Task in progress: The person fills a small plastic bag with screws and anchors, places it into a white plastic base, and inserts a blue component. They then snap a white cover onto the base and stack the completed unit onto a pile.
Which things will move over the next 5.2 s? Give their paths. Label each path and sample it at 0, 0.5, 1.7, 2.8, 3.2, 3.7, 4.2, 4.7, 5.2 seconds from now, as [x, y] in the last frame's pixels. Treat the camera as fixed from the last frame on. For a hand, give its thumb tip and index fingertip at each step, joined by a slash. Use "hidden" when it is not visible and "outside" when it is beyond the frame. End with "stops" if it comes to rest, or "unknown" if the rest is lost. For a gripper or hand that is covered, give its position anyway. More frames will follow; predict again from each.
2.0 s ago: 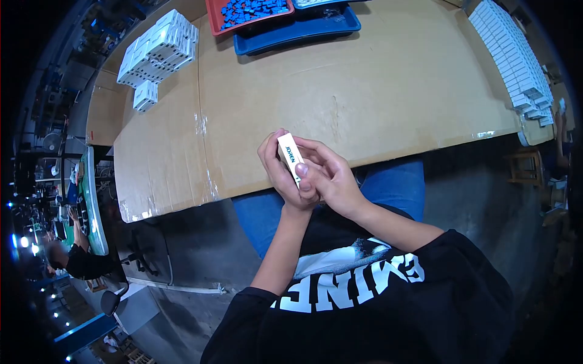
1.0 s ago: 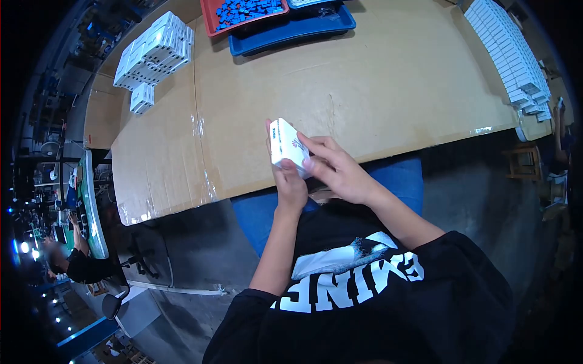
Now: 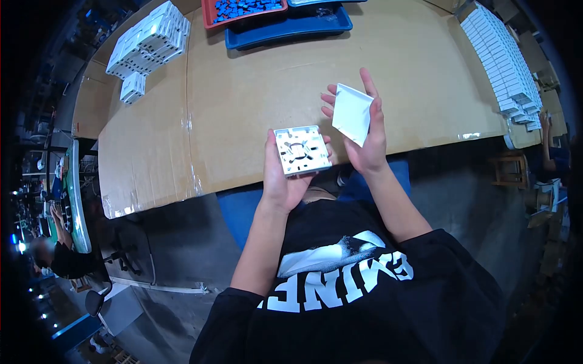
white plastic base: [302, 150] [272, 108] stops
white plastic cover: [353, 115] [328, 132] [315, 95] stops
small clear plastic bag: hidden hidden [305, 18] [287, 106] [282, 129] [283, 135] [292, 134] [296, 140] [294, 143]
left hand: [272, 132]/[314, 128] [245, 143]/[243, 126] [290, 134]/[278, 112] [274, 116]/[287, 122] [281, 123]/[284, 119] [281, 126]/[288, 128] [294, 130]/[292, 128] [286, 132]/[284, 133] [310, 151]/[297, 126]
right hand: [385, 100]/[353, 75] [327, 161]/[334, 144] [311, 23]/[315, 17] [299, 107]/[301, 102] [293, 123]/[292, 119] [297, 128]/[293, 124] [302, 130]/[300, 127] [310, 133]/[308, 131] [308, 135]/[311, 134]

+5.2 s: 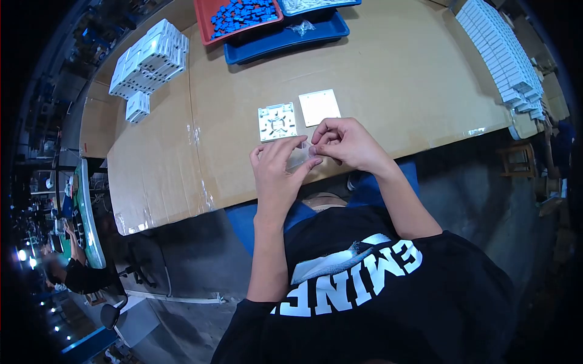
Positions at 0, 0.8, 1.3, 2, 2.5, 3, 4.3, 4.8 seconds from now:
small clear plastic bag: [301, 157] [321, 177] [319, 173] [299, 153] [298, 150] [298, 149] [299, 150] [305, 154]
small metal screw: hidden hidden hidden hidden hidden hidden [300, 18] [308, 144]
left hand: [318, 163]/[303, 140] [316, 154]/[336, 161] [310, 153]/[331, 152] [286, 138]/[313, 137] [283, 134]/[312, 135] [285, 132]/[314, 135] [284, 136]/[310, 133] [291, 137]/[315, 139]
right hand: [314, 148]/[317, 146] [320, 149]/[314, 170] [313, 154]/[302, 167] [326, 45]/[322, 51] outside outside [312, 17]/[308, 11] [316, 138]/[313, 134]

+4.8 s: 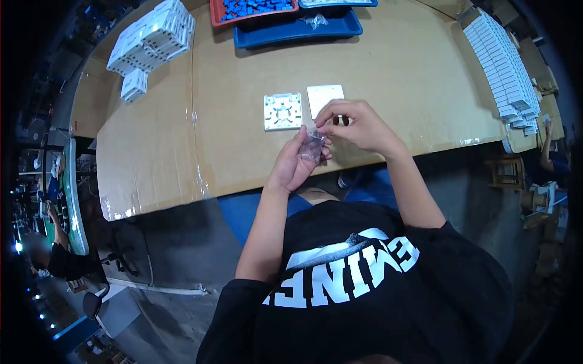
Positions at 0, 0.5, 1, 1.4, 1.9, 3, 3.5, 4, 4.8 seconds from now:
small metal screw: [318, 136] [315, 143] [311, 150] [309, 155] [308, 152] [309, 151] [309, 154] [311, 158] hidden
white wall anchor: hidden hidden hidden hidden hidden outside [328, 112] [317, 140] [310, 155]
right hand: [326, 131]/[324, 126] [307, 140]/[307, 148] [310, 150]/[314, 160] [338, 29]/[334, 34] outside outside [337, 111]/[332, 103] [324, 136]/[316, 131] [305, 139]/[308, 142]

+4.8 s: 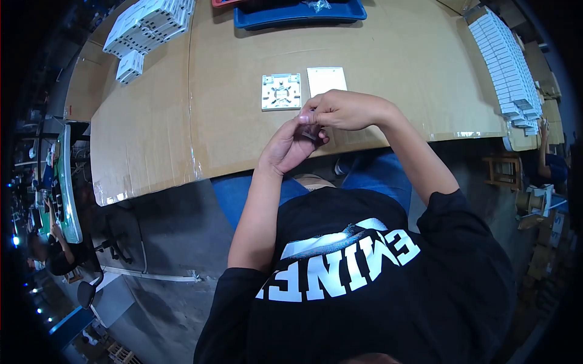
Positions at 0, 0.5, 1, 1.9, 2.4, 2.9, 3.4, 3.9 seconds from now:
small clear plastic bag: [310, 128] [311, 124] [308, 119] [312, 117] [312, 117] [312, 116] [313, 116] hidden
left hand: [300, 112]/[316, 111] [294, 110]/[316, 110] [292, 103]/[321, 103] [297, 102]/[325, 103] stops
right hand: [304, 118]/[306, 122] [302, 106]/[304, 115] [329, 28]/[322, 36] outside outside outside outside outside

